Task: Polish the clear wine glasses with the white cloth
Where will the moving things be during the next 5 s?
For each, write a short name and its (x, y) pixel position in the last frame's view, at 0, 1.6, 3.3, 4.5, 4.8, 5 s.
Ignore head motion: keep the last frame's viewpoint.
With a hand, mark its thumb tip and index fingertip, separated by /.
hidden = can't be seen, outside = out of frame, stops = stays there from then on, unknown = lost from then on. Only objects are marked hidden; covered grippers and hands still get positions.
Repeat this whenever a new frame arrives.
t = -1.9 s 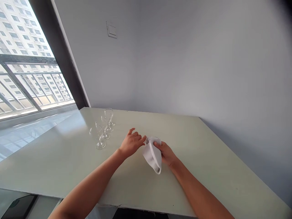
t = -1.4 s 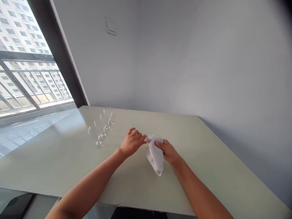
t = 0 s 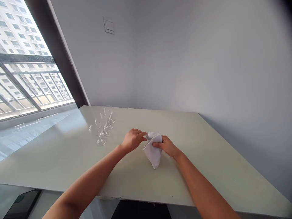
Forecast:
white cloth: (153, 151) (150, 146) (152, 151) (142, 151) (142, 146) (144, 140)
clear wine glass: (149, 137) (144, 141) (151, 129) (135, 126) (129, 123) (133, 125)
left hand: (145, 139)/(146, 136) (140, 145)/(140, 147) (154, 134)/(154, 128) (143, 128)/(135, 124) (138, 126)/(128, 120) (141, 129)/(133, 121)
right hand: (155, 144)/(152, 142) (151, 147)/(150, 148) (152, 142)/(151, 144) (142, 148)/(142, 151) (147, 143)/(150, 143) (146, 131)/(145, 130)

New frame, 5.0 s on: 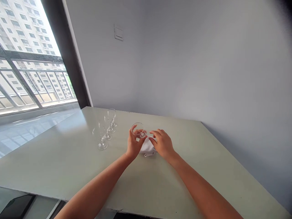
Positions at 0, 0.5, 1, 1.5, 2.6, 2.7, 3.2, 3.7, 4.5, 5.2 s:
white cloth: (147, 147) (150, 145) (147, 145) (147, 145) (160, 148) (164, 151) (155, 153) (152, 155) (156, 154) (155, 150)
clear wine glass: (139, 131) (176, 123) (189, 125) stops
clear wine glass: (99, 137) (99, 137) (99, 137) (99, 137) (124, 133) (137, 130) (149, 137) (153, 143) (151, 144) (151, 145)
left hand: (145, 136)/(137, 127) (152, 148)/(150, 138) (141, 141)/(142, 135) (142, 139)/(144, 133) (124, 140)/(123, 135) (132, 138)/(131, 129) (150, 143)/(147, 132) (148, 144)/(153, 137) (149, 148)/(150, 144) (150, 147)/(146, 152)
right hand: (150, 137)/(149, 136) (173, 129)/(172, 131) (184, 131)/(185, 133) (153, 152)/(146, 146) (167, 135)/(164, 139) (170, 136)/(166, 138) (157, 143)/(154, 145) (156, 143)/(153, 145) (156, 152)/(153, 147) (158, 151)/(153, 148)

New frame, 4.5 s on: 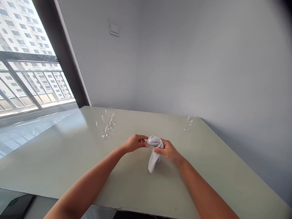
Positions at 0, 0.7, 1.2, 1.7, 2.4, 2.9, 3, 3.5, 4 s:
white cloth: (155, 152) (154, 148) (156, 136) (155, 142) (151, 155) (157, 138) (158, 138) (149, 160) (152, 162)
clear wine glass: (150, 142) (150, 143) (146, 139) (151, 141) (147, 136) (143, 136) (142, 135) (133, 128) (152, 134)
left hand: (148, 146)/(149, 142) (148, 145)/(145, 150) (143, 139)/(141, 142) (149, 142)/(148, 137) (148, 138)/(151, 134) (148, 137)/(142, 133) (148, 138)/(142, 132) (139, 130)/(130, 124) (154, 149)/(149, 134)
right hand: (154, 150)/(152, 145) (157, 149)/(152, 146) (151, 147)/(148, 138) (161, 137)/(158, 138) (154, 143)/(151, 147) (154, 147)/(152, 145) (154, 147)/(151, 144) (150, 148)/(149, 152) (156, 140)/(155, 141)

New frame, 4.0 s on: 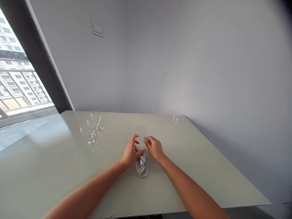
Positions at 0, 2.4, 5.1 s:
clear wine glass: (141, 135) (173, 123) (173, 122)
clear wine glass: (89, 134) (89, 134) (140, 129)
right hand: (145, 141)/(144, 141) (173, 131)/(174, 133) (135, 133)/(135, 133)

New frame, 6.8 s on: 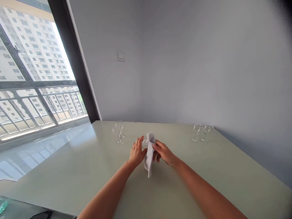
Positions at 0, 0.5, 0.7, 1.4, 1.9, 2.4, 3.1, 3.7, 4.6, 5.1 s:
white cloth: (150, 154) (159, 157) (161, 164) (163, 159) (161, 157) (170, 144) (167, 149) (164, 145) (158, 157) (160, 151)
clear wine glass: (145, 141) (156, 148) (155, 155) (158, 153) (157, 152) (160, 143) (163, 152) (157, 145) (151, 147) (146, 143)
left hand: (145, 148)/(144, 137) (153, 153)/(159, 145) (158, 164)/(157, 153) (155, 157)/(153, 158) (155, 154)/(152, 153) (150, 151)/(149, 157) (159, 159)/(160, 149) (155, 153)/(153, 141) (155, 146)/(150, 143) (152, 147)/(144, 140)
right hand: (154, 144)/(149, 143) (159, 152)/(157, 155) (161, 167)/(160, 168) (161, 158)/(160, 160) (160, 158)/(158, 156) (171, 146)/(167, 142) (168, 141)/(166, 151) (166, 146)/(157, 146) (157, 161)/(155, 161) (160, 153)/(157, 145)

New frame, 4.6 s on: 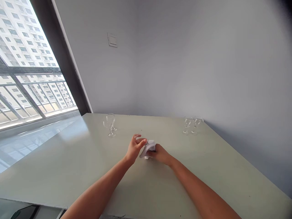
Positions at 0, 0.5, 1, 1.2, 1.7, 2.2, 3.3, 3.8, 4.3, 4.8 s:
white cloth: (148, 149) (150, 144) (143, 155) (139, 159) (141, 167) (140, 163) (143, 162) (143, 160) (158, 157) (156, 158)
clear wine glass: (141, 140) (136, 136) (130, 134) (127, 133) (148, 145) (178, 124) stops
clear wine glass: (109, 128) (109, 128) (109, 128) (109, 128) (109, 128) (109, 128) (109, 128) (107, 129) (119, 126) (147, 141)
left hand: (146, 139)/(142, 136) (143, 140)/(135, 133) (132, 133)/(130, 131) (130, 132)/(125, 128) (153, 149)/(144, 136) (151, 154)/(152, 150) (140, 139)/(142, 141) (113, 129)/(103, 130) (123, 129)/(119, 127) (148, 147)/(145, 137)
right hand: (148, 153)/(147, 153) (151, 146)/(149, 138) (145, 157)/(142, 156) (148, 164)/(142, 157) (150, 147)/(149, 147) (174, 131)/(173, 133) (155, 144)/(156, 147) (147, 157)/(148, 159) (160, 146)/(159, 147) (156, 148)/(154, 140)

